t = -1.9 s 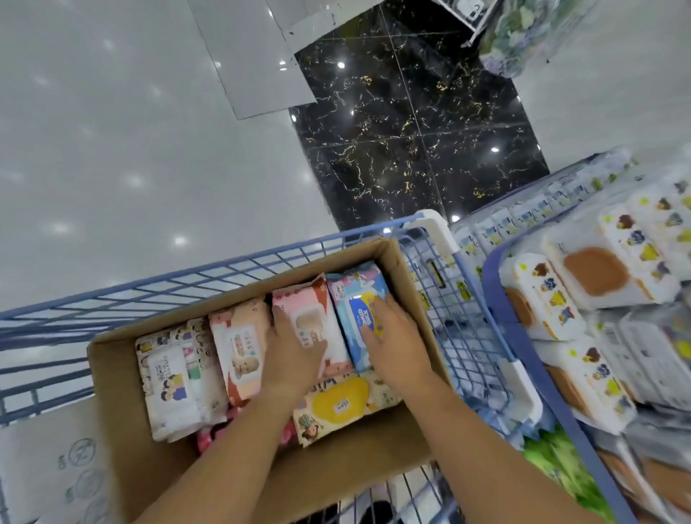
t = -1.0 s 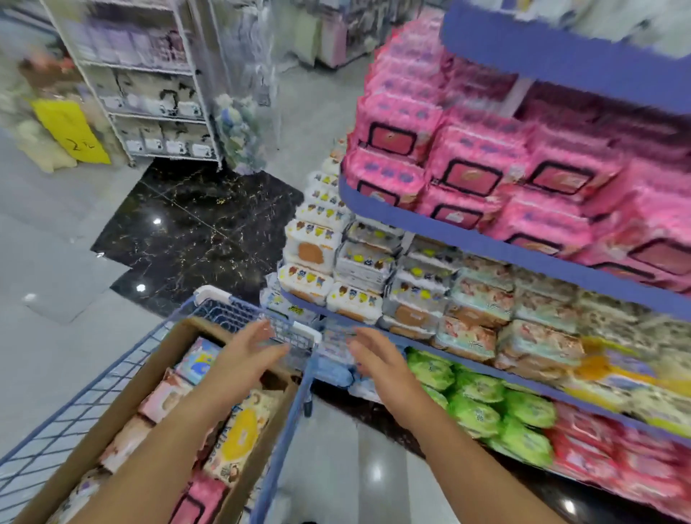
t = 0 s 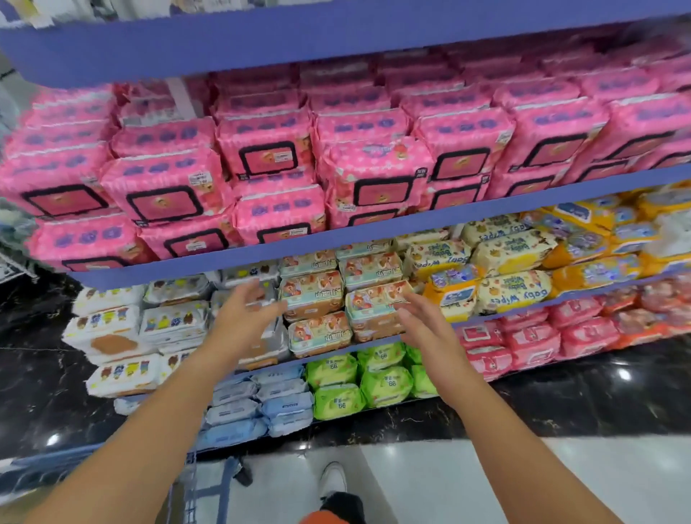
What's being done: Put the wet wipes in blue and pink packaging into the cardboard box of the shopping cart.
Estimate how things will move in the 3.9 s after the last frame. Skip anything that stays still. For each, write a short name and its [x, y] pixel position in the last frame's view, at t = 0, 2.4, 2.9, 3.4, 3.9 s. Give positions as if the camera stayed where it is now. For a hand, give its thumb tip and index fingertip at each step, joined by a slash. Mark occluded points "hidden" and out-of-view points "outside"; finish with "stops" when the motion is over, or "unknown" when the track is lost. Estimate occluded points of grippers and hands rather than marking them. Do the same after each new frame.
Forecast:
small orange wipes pack: [453, 285] [582, 254] [579, 324] outside outside
large orange wipes pack: hidden [594, 226] [613, 272] [570, 484] outside
left hand: [292, 294]/[265, 272] [581, 246]/[567, 250] [574, 313]/[554, 321] outside outside
right hand: [403, 307]/[406, 288] [586, 215]/[577, 215] [641, 278]/[612, 277] outside/[529, 485] outside

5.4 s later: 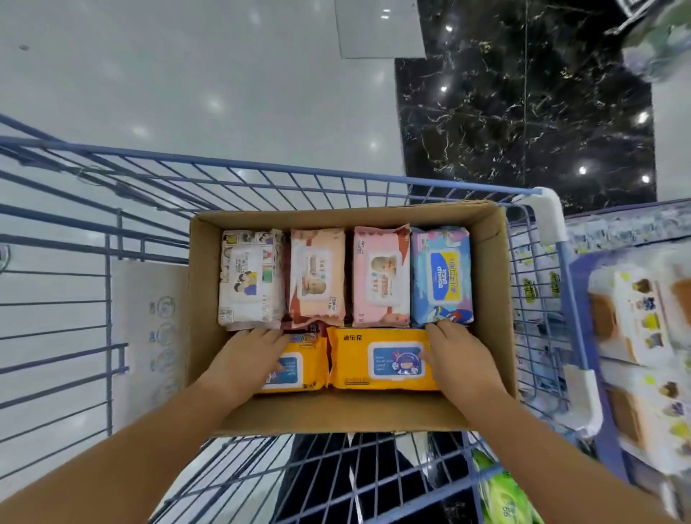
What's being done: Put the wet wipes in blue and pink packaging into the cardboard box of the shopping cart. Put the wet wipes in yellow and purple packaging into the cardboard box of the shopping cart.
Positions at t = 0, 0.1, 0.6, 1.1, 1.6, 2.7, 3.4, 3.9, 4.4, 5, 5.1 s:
left hand: [284, 361]/[291, 329] [282, 365]/[288, 331] [390, 385]/[376, 297] unknown
right hand: [418, 349]/[425, 324] [413, 352]/[424, 324] [488, 411]/[503, 358] outside unknown

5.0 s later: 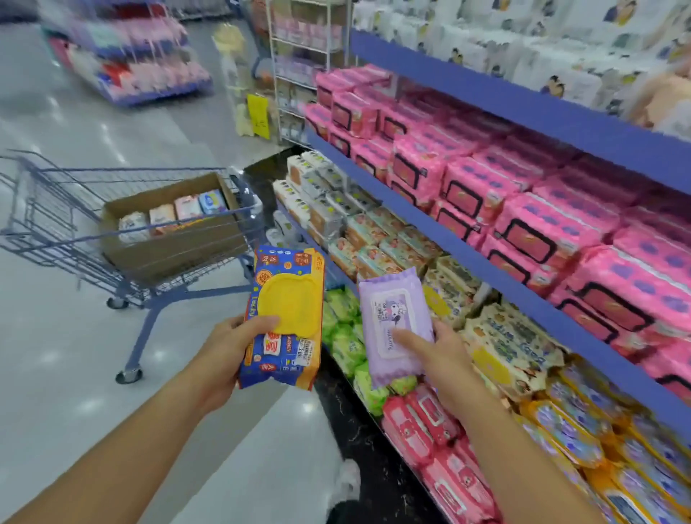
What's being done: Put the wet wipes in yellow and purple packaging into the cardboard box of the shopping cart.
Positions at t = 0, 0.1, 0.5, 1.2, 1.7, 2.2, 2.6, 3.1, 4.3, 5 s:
blue wipes pack with yellow lid: [285, 317] [231, 294] [105, 235] [98, 202] [134, 220] [141, 228] [126, 211] stops
purple wipes pack: [396, 325] [332, 290] [204, 208] [159, 176] [169, 198] [160, 208] stops
left hand: [275, 319]/[268, 318] [227, 298]/[223, 297] [97, 219]/[98, 232] [85, 175]/[83, 187] [126, 200]/[121, 207] [125, 210]/[124, 211] [121, 193]/[119, 194] [166, 135]/[175, 138] [562, 367]/[592, 370] outside
right hand: [380, 329]/[387, 318] [326, 298]/[334, 290] [200, 211]/[206, 208] [155, 173]/[162, 174] [164, 197]/[174, 201] [162, 203]/[169, 209] [162, 181]/[173, 182] [195, 147]/[209, 149] [605, 475]/[646, 505] outside

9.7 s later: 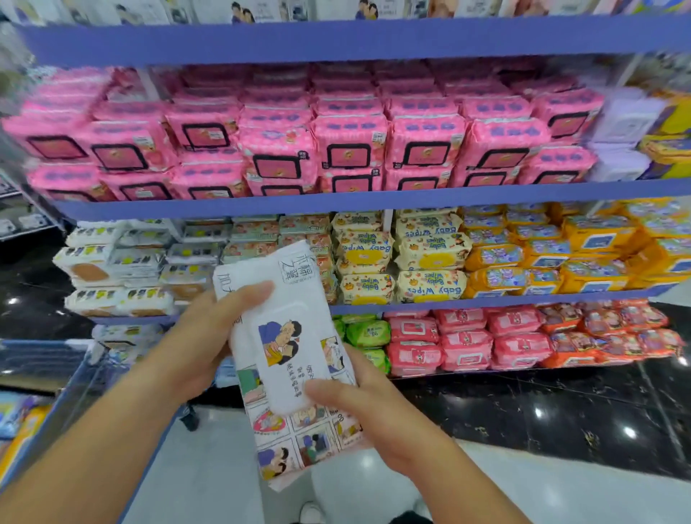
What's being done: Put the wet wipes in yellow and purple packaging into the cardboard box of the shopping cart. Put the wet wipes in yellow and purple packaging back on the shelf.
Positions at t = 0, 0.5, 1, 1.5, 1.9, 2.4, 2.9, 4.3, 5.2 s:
large white wipes pack with family cartoon: [292, 362] outside outside outside outside outside outside stops
left hand: [279, 293]/[281, 281] outside outside outside outside outside outside unknown
right hand: [308, 393]/[312, 350] outside outside outside outside outside outside unknown

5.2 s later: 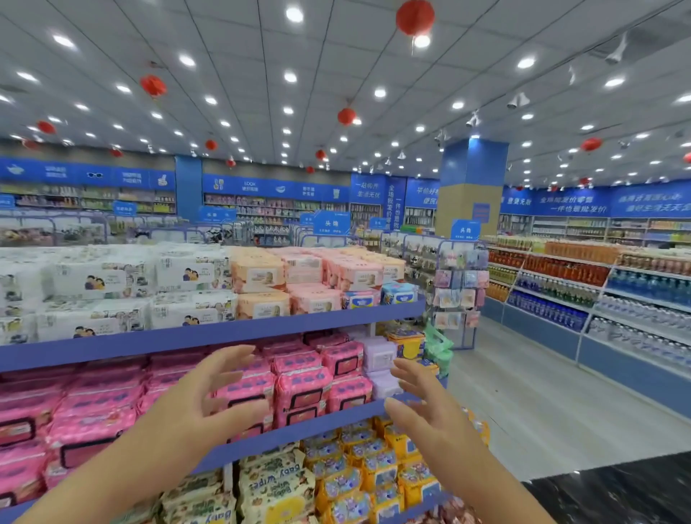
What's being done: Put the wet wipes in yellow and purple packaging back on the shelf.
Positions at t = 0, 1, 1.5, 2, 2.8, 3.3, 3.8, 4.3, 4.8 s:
left hand: [259, 406]/[257, 342] [1, 437]/outside unknown
right hand: [394, 400]/[390, 354] [146, 380]/[129, 348] outside unknown

